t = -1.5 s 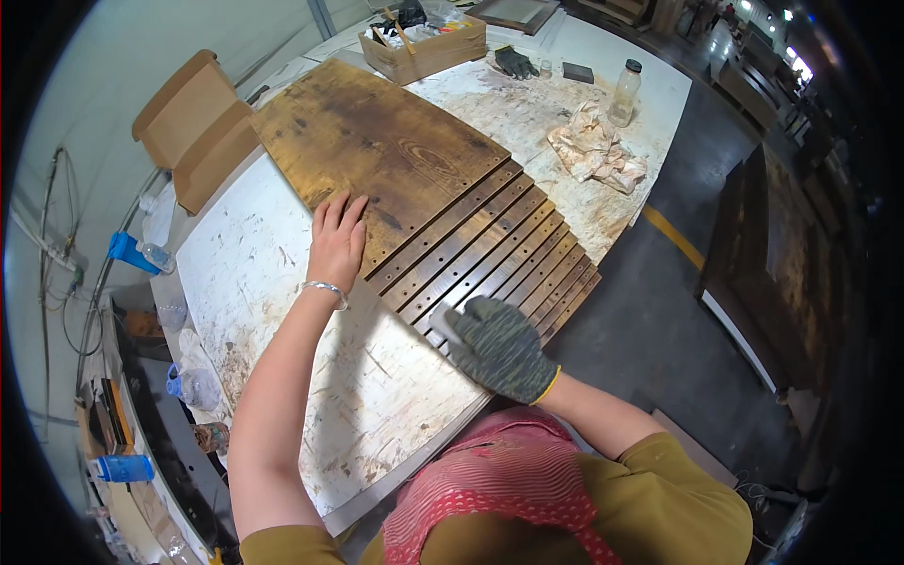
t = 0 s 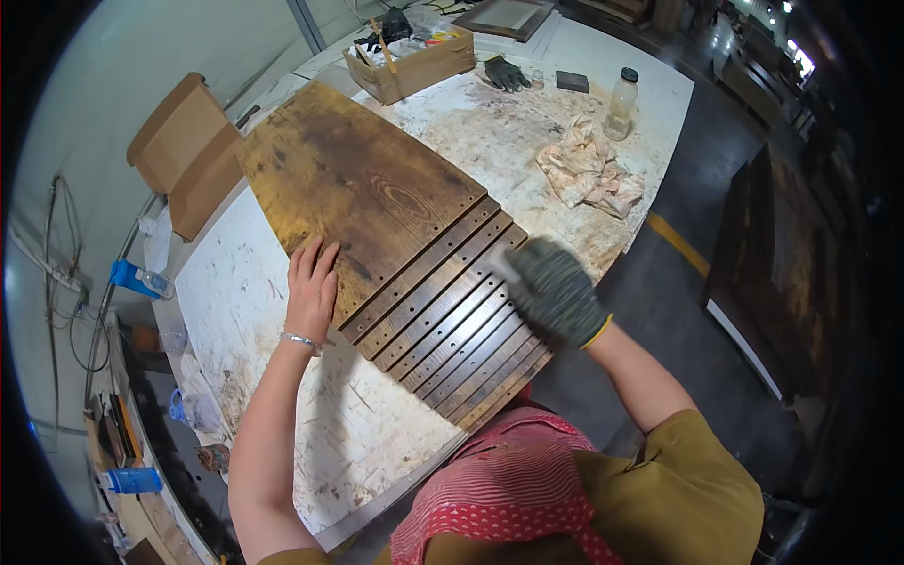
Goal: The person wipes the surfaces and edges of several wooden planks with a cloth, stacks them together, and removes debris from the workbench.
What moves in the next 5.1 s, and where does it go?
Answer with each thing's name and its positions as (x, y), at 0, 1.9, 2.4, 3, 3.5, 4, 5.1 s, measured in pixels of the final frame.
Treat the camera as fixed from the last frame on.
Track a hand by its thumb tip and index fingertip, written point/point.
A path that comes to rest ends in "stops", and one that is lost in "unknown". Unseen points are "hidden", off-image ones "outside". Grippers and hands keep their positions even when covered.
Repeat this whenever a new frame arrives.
small grey sanding block: (504, 264) (511, 206) (515, 182) (483, 199) (352, 317) (317, 383) (563, 241)
right hand: (517, 285)/(511, 257) (522, 220)/(523, 196) (524, 195)/(529, 173) (488, 217)/(492, 191) (368, 335)/(366, 309) (343, 396)/(335, 374) (566, 259)/(573, 232)

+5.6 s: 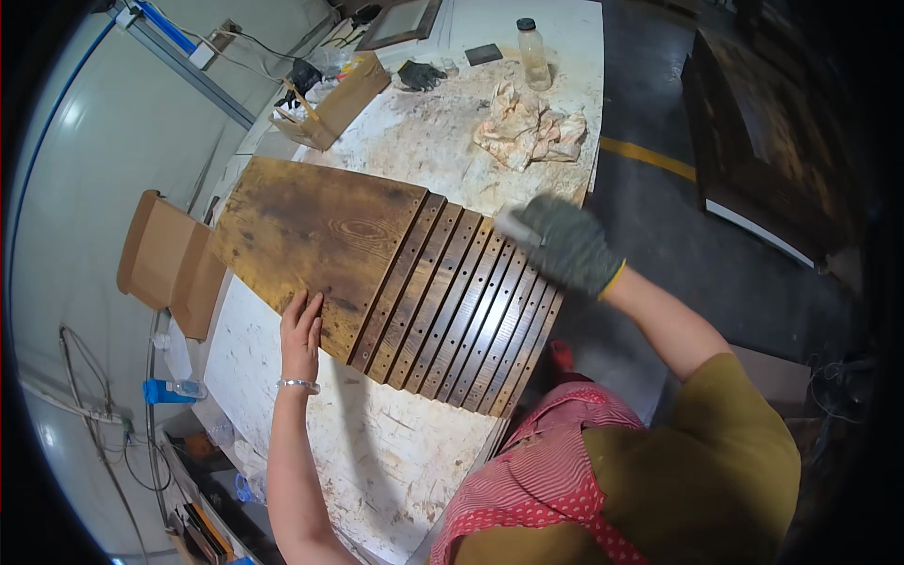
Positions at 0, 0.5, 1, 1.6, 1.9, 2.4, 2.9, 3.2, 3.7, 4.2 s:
small grey sanding block: (514, 229) (485, 284) (549, 198) (394, 416) (316, 519) (319, 514) hidden hidden hidden hidden
stained white cloth: (528, 129) (528, 129) (528, 129) (528, 129) (528, 129) (528, 129) (528, 129) (513, 131) (333, 319) (369, 212)
left hand: (316, 319)/(318, 298) (317, 323)/(317, 299) (307, 329)/(313, 304) (342, 460)/(338, 445) (425, 533)/(423, 523) (347, 506)/(346, 495) (318, 296)/(298, 273) (321, 289)/(302, 269) stops
right hand: (522, 246)/(517, 220) (505, 294)/(480, 272) (554, 208)/(552, 189) (416, 421)/(402, 395) (327, 521)/(325, 505) (368, 486)/(351, 474) (533, 140)/(552, 109) (528, 136)/(531, 110) (377, 362)/(346, 340) (418, 252)/(385, 220)

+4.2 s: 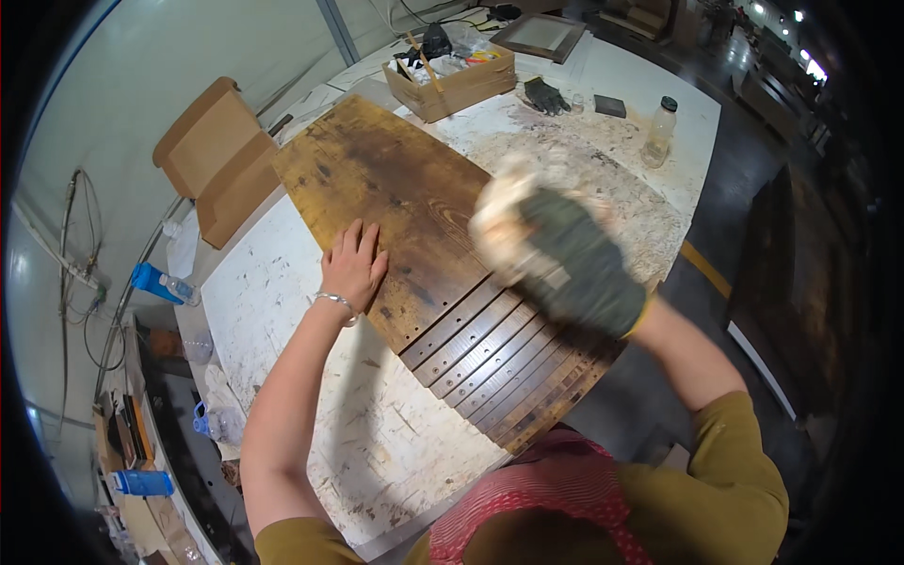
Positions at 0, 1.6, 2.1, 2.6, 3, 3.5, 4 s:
stained white cloth: (520, 219) (536, 276) (528, 282) (519, 304) (524, 360) (576, 278) (587, 319)
left hand: (387, 255)/(375, 226) (395, 249)/(382, 221) (397, 248)/(383, 219) (401, 241)/(388, 214) unknown
right hand: (530, 275)/(516, 230) (540, 316)/(528, 296) (498, 336)/(491, 302) (499, 358)/(483, 320) (497, 386)/(475, 363) (576, 330)/(569, 305) (561, 345)/(554, 322)

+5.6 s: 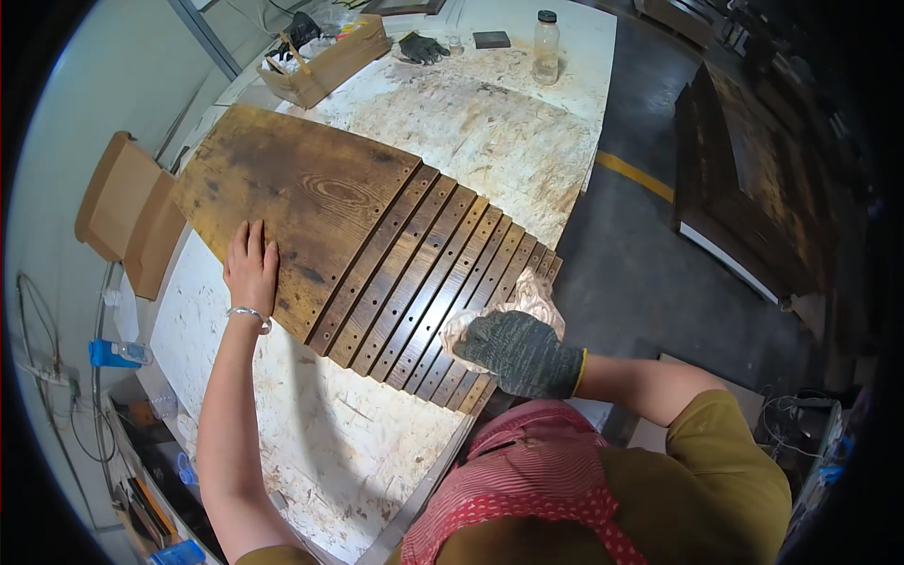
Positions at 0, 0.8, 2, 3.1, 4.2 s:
stained white cloth: (508, 314) (584, 259) (499, 360) (589, 222) (534, 324)
right hand: (535, 268)/(489, 280) (543, 277)/(530, 249) (490, 391)/(465, 390) (581, 276)/(566, 256) (523, 362)/(511, 346)

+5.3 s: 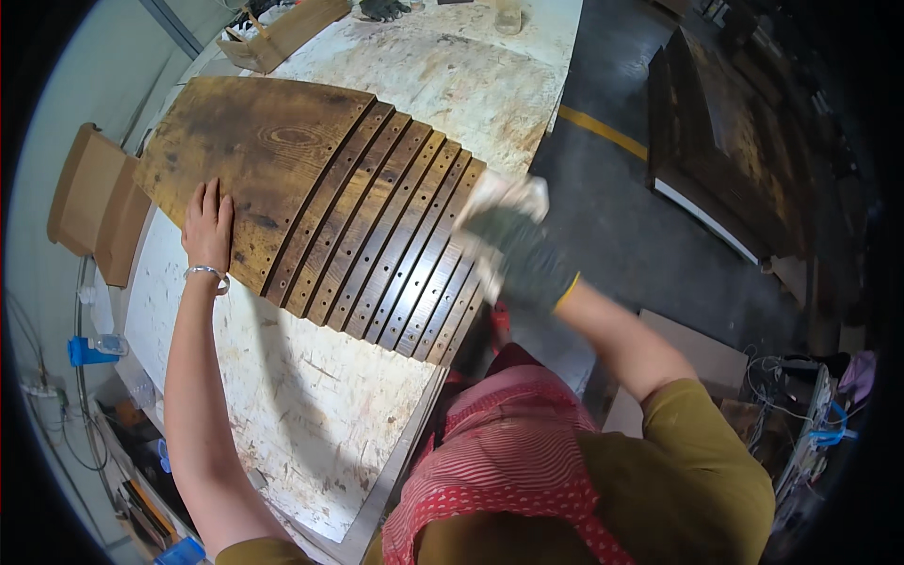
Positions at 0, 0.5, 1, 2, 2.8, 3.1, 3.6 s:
stained white cloth: (500, 212) (519, 173) (492, 257) (545, 194) (480, 308) (533, 362) (563, 176)
right hand: (482, 259)/(465, 234) (500, 224)/(483, 206) (495, 278)/(479, 259) (541, 228)/(525, 214) (486, 334)/(476, 329) (521, 360)/(529, 358) (559, 182)/(554, 188)

